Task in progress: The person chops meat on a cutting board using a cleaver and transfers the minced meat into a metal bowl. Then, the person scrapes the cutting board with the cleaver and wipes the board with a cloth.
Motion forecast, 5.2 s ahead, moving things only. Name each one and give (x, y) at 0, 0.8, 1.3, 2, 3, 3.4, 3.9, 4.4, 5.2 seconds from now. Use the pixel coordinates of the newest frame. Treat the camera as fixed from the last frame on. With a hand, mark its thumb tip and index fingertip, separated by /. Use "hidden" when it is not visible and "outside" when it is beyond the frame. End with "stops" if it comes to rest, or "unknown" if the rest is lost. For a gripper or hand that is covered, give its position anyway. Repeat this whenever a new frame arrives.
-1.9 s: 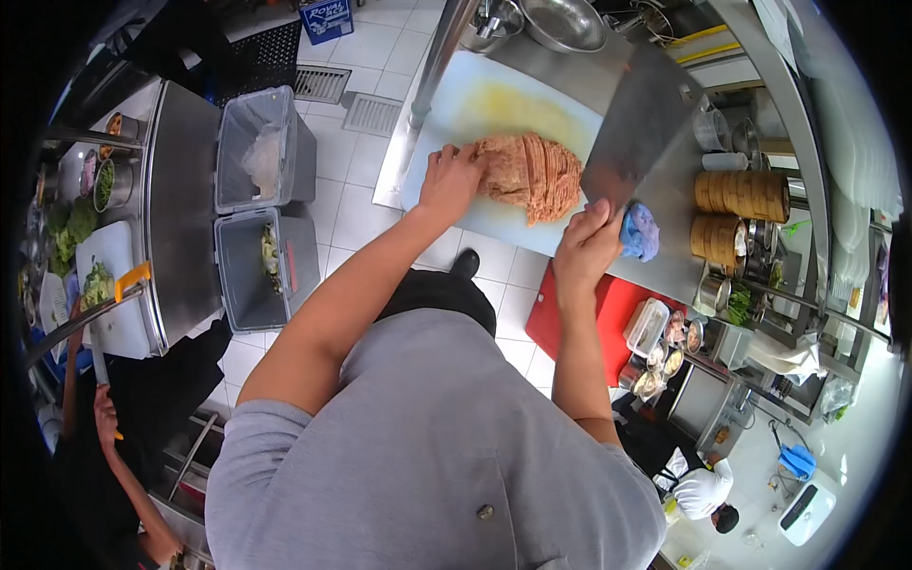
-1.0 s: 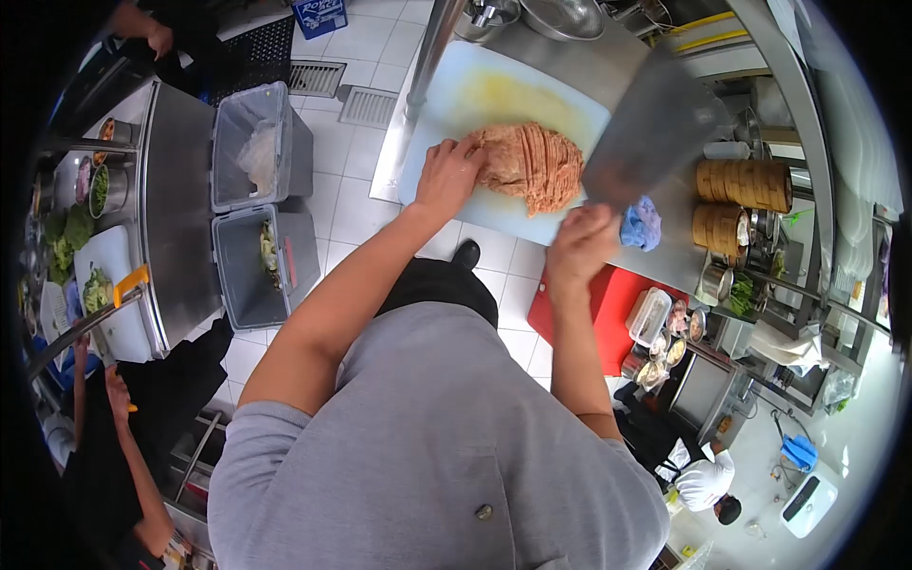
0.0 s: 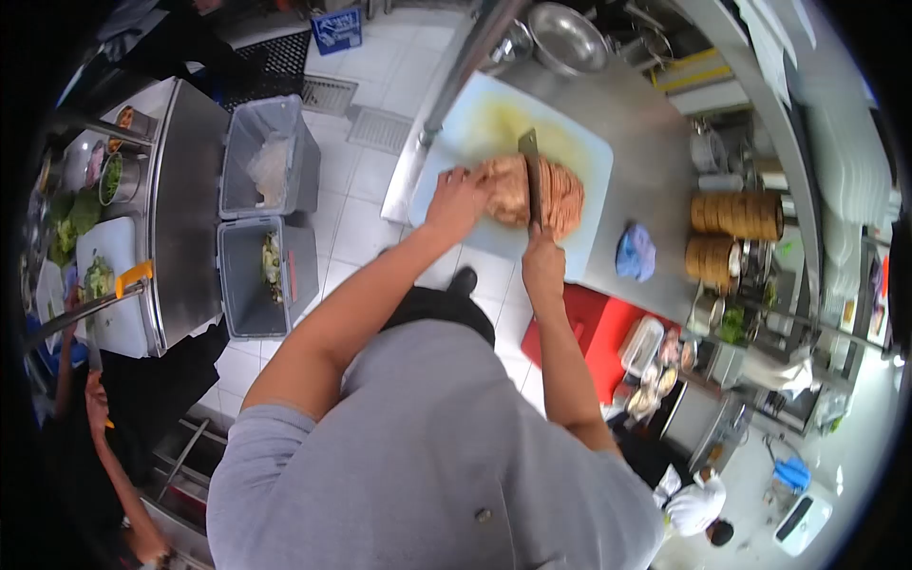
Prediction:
steel cleaver: (533, 178) (548, 173) (535, 174) (636, 148) (589, 165) (647, 150) (585, 173) (534, 180) (525, 185)
left hand: (487, 196)/(491, 182) (485, 198)/(489, 185) (484, 195)/(491, 183) (480, 198)/(491, 182) (490, 198)/(491, 185) (488, 198)/(492, 183) (485, 198)/(495, 183) (489, 199)/(497, 179) (431, 236)/(424, 213)
right hand: (540, 227)/(545, 235) (554, 229)/(553, 233) (541, 228)/(546, 233) (576, 218)/(574, 224) (565, 225)/(563, 227) (579, 219)/(574, 227) (564, 226)/(562, 233) (544, 227)/(548, 233) (526, 254)/(535, 247)

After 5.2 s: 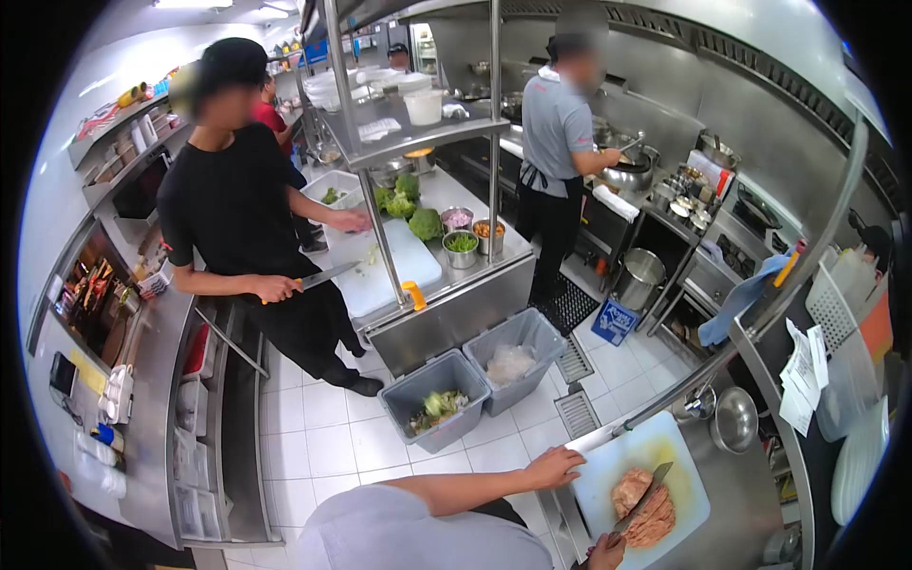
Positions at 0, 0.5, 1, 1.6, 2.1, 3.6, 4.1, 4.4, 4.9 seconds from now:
steel cleaver: (644, 496) (645, 497) (646, 494) (644, 493) (645, 492) (703, 489) (666, 494) (692, 481) (706, 485)
left hand: (577, 478)/(586, 463) (551, 501)/(559, 484) (600, 488)/(614, 471) (603, 490)/(620, 476) (610, 495)/(626, 484) stops
right hand: (608, 536)/(614, 539) (610, 535)/(616, 534) (613, 534)/(616, 535) (601, 536)/(610, 541) (608, 530)/(612, 535) (638, 521)/(641, 530) (628, 528)/(630, 536) (638, 523)/(642, 531) (643, 519)/(646, 529)

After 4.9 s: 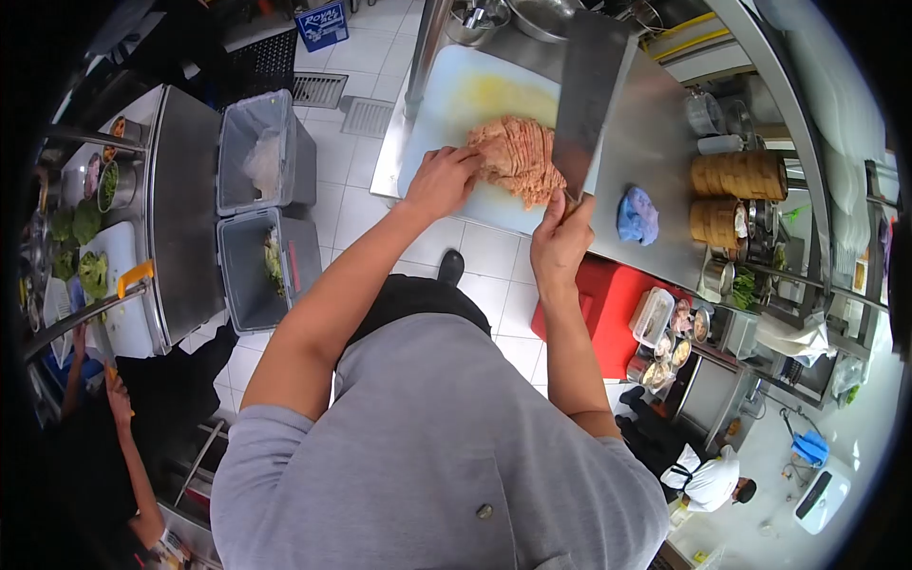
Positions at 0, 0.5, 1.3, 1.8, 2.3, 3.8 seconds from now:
steel cleaver: (590, 103) (582, 110) (589, 94) (539, 116) (502, 136) (543, 109)
right hand: (546, 193)/(560, 199) (542, 196)/(554, 201) (550, 190)/(561, 197) (530, 200)/(545, 206) (510, 205)/(526, 209) (535, 191)/(549, 196)

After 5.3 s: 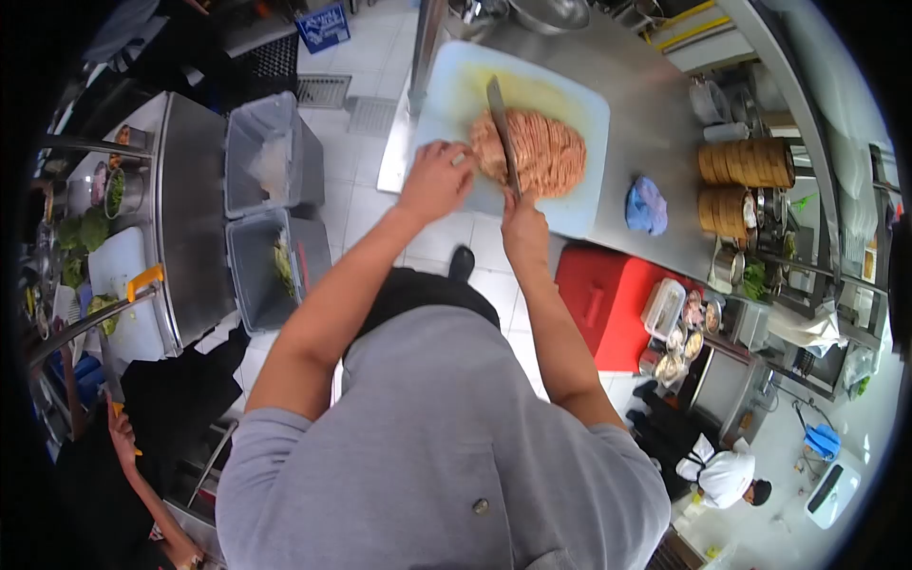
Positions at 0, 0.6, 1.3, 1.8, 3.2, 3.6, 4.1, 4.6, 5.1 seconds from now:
steel cleaver: (503, 131) (498, 132) (498, 128) (487, 126) (483, 119) (467, 127) (493, 100) (571, 88) (526, 119)
left hand: (466, 179)/(475, 162) (455, 177)/(467, 156) (449, 168)/(463, 153) (430, 169)/(443, 150) (240, 204)/(236, 184) (240, 203)/(236, 182) (234, 217)/(231, 197) (244, 219)/(242, 199) (292, 196)/(293, 172)
right hand: (510, 195)/(528, 202) (508, 196)/(526, 201) (509, 190)/(525, 196) (503, 192)/(521, 199) (490, 189)/(503, 192) (471, 197)/(488, 199) (476, 190)/(492, 192) (507, 186)/(522, 188) (504, 208)/(516, 212)

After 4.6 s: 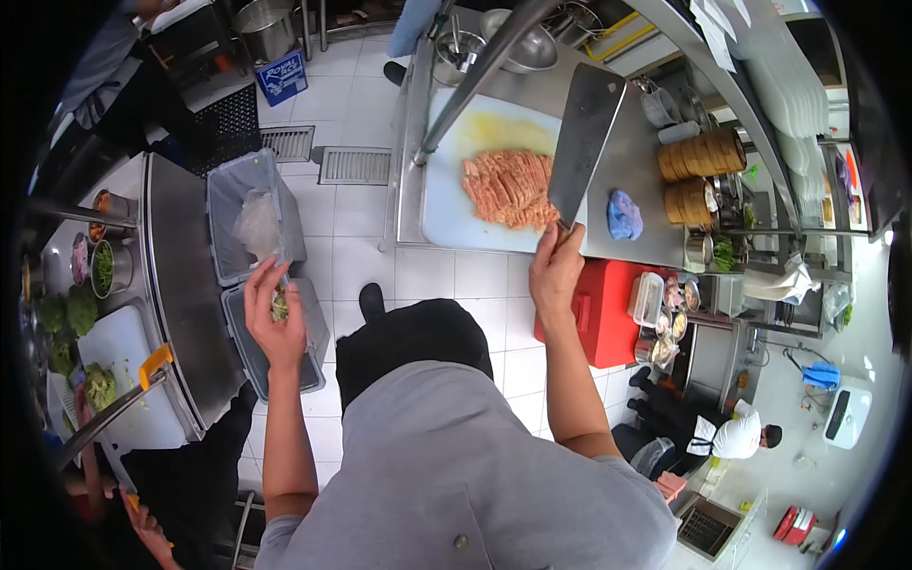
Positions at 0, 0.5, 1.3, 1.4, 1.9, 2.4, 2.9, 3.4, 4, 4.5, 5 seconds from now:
steel cleaver: (584, 140) (536, 164) (593, 182) (636, 168) (634, 159) (611, 151) (595, 150) (531, 157) (550, 152) (590, 149) (617, 160)
left hand: (292, 287)/(287, 266) (349, 259)/(349, 235) (387, 113)/(372, 48) (377, 99)/(364, 39) (370, 83)/(367, 31) (362, 78)/(364, 32) (361, 83)/(365, 39) (350, 85)/(357, 42) (353, 95)/(361, 52) stops
right hand: (541, 227)/(552, 227) (529, 244)/(538, 246) (567, 218)/(568, 232) (590, 208)/(589, 223) (588, 190)/(588, 206) (562, 184)/(566, 200) (538, 181)/(544, 197) (509, 191)/(517, 207) (518, 185)/(527, 201) (555, 176)/(559, 195) (569, 181)/(572, 199)

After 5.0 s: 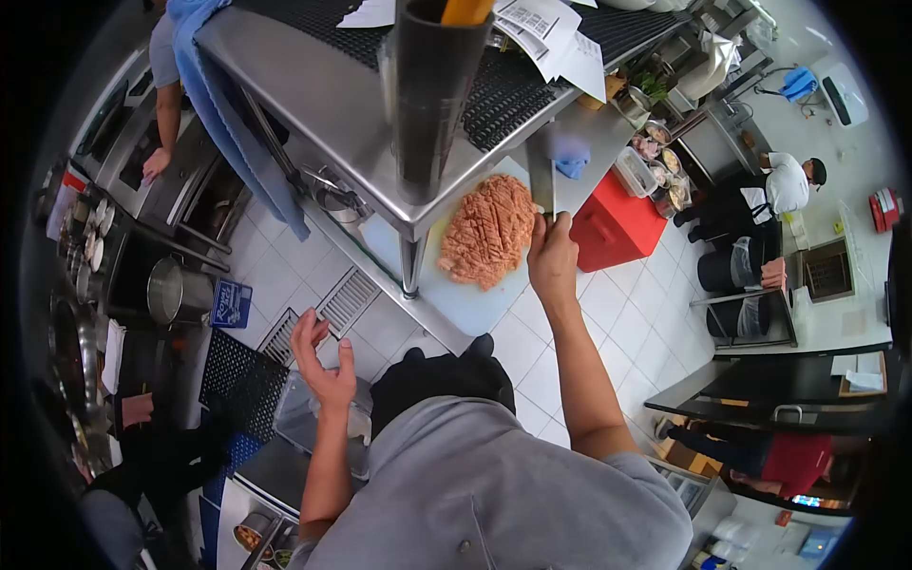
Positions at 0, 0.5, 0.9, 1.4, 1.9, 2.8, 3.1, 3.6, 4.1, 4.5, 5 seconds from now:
steel cleaver: (542, 168) (542, 165) (560, 150) (558, 151) (584, 150) (503, 171) (480, 211) (470, 228) (465, 236) stops
left hand: (343, 341)/(312, 312) (338, 345)/(307, 319) (351, 348)/(324, 320) (369, 355)/(345, 328) (431, 339)/(422, 310) (464, 354)/(453, 330) (415, 377)/(395, 356) (412, 374)/(396, 351) (404, 388)/(390, 366) (432, 369)/(423, 346) (427, 364)/(416, 340)
right hand: (528, 225)/(541, 231) (530, 226)/(541, 233) (552, 219)/(563, 227) (547, 220)/(557, 229) (566, 223)/(576, 230) (532, 241)/(544, 235) (507, 260)/(518, 258) (494, 275)/(508, 274) (492, 299)/(506, 295) (490, 309)/(504, 307) (492, 316)/(507, 313)

